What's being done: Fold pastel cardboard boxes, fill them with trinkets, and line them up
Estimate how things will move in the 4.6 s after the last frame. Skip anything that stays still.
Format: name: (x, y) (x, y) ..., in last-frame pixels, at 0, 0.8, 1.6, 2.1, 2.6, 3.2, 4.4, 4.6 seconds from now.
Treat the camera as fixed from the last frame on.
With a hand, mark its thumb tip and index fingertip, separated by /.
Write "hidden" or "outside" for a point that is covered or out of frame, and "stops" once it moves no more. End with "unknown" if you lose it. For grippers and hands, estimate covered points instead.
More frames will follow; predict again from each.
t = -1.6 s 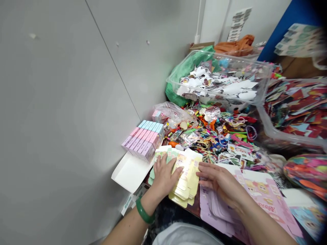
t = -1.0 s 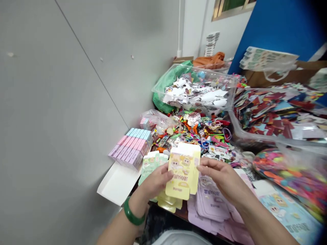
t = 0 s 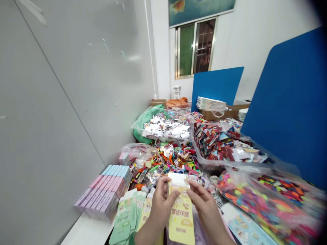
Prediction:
yellow cardboard box: (181, 212) (178, 224) (178, 230) (184, 223) (171, 209) (169, 207) (171, 208) (173, 207)
left hand: (179, 190)/(171, 184) (187, 219)/(189, 215) (191, 226)/(191, 219) (185, 229)/(184, 218) (171, 214)/(168, 197) (170, 210)/(166, 196) (173, 208)/(169, 198) (174, 208)/(171, 198)
right hand: (188, 190)/(185, 182) (187, 204)/(184, 203) (183, 211)/(173, 198) (186, 194)/(186, 202) (212, 161)/(209, 160) (208, 163)/(208, 165) unknown

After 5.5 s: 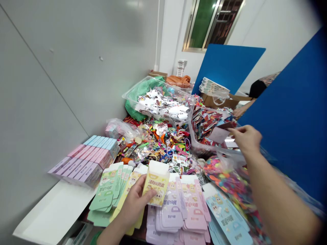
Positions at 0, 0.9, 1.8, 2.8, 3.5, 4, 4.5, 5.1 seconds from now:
yellow cardboard box: (156, 185) (165, 196) (160, 190) (165, 190) (166, 190) (168, 192) (171, 191) (168, 189)
pale glossy card: (218, 135) (205, 142) stops
dark red card: (227, 126) (169, 180) (163, 180) (167, 179) (169, 180) (171, 181) hidden hidden
small pink and yellow trinket: hidden hidden hidden hidden (256, 164) (261, 161) (174, 175) hidden
left hand: (157, 188)/(156, 176) (162, 198)/(164, 178) (159, 194)/(159, 179) (165, 193)/(164, 178) (167, 191)/(161, 178) (169, 192)/(165, 179) (172, 194)/(170, 176) (168, 192)/(166, 176)
right hand: (230, 128)/(236, 131) (180, 170)/(176, 172) (183, 167)/(179, 163) (199, 162)/(196, 162) (249, 165)/(253, 169) (252, 163)/(254, 167) (177, 177)/(178, 181) (168, 173)/(168, 180)

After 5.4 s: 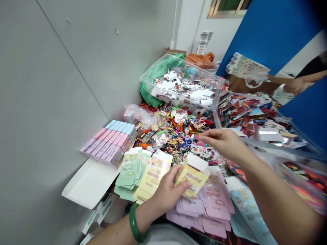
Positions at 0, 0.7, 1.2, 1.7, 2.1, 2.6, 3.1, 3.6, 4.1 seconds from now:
yellow cardboard box: (192, 178) (194, 183) (196, 185) (185, 170) (186, 172) (191, 180) (193, 180) (197, 185) (196, 181)
blue plastic trinket: hidden hidden (180, 138) (202, 135) (190, 159) hidden hidden hidden hidden
small dark trinket: hidden hidden hidden hidden hidden hidden hidden (203, 127) (219, 132)
left hand: (192, 185)/(189, 168) (193, 190)/(192, 173) (195, 192)/(194, 175) (186, 174)/(181, 161) (188, 174)/(182, 161) (189, 184)/(186, 174) (192, 184)/(188, 174) (196, 190)/(192, 178) (194, 185)/(191, 173)
right hand: (196, 140)/(196, 146) (195, 132)/(192, 130) (183, 139)/(179, 140) (210, 124)/(213, 121) (196, 155)/(194, 157) (199, 136)/(196, 135) (200, 129)/(195, 129) (205, 130)/(198, 129) (226, 132)/(217, 131)

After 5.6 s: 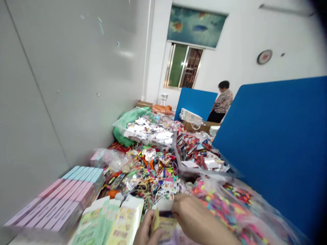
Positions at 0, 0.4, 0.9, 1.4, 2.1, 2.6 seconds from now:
left hand: (164, 225)/(161, 215) (164, 233)/(162, 221) (166, 235)/(164, 221) (164, 235)/(164, 217) (161, 222)/(165, 210) (167, 236)/(164, 224)
right hand: (180, 212)/(176, 218) (176, 214)/(171, 216) (171, 217)/(164, 216) (180, 215)/(179, 220) (172, 221)/(172, 220) (174, 232)/(169, 228)

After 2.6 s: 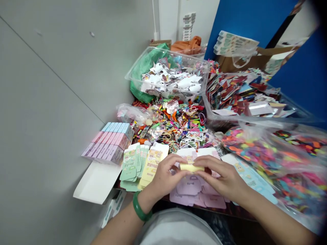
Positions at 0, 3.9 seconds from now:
yellow cardboard box: (191, 167) (91, 170)
left hand: (192, 173)/(188, 165) (110, 165)/(101, 159)
right hand: (199, 171)/(194, 168) (207, 146)/(208, 146)

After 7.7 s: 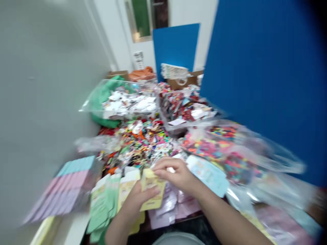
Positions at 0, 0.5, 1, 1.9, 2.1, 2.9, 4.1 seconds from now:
yellow cardboard box: (153, 189) (148, 191) (148, 200) (136, 178) (138, 176) (151, 178) (153, 176)
pale glossy card: (177, 122) (177, 122) (177, 122) (177, 122) (177, 122) (177, 122) (172, 111)
white-backed sticker card: hidden (152, 153) (152, 153) (159, 144) (159, 146) (160, 150) (160, 150)
left hand: (159, 188)/(158, 181) (157, 192)/(158, 186) (147, 180)/(152, 177) (134, 183)/(135, 171) (136, 180)/(134, 167) (148, 180)/(146, 165) (151, 179)/(149, 165)
right hand: (152, 174)/(151, 173) (153, 173)/(149, 174) (150, 172)/(144, 171) (165, 143)/(167, 145) (163, 145)/(169, 147) (161, 135)/(165, 134) (175, 110)/(176, 111)

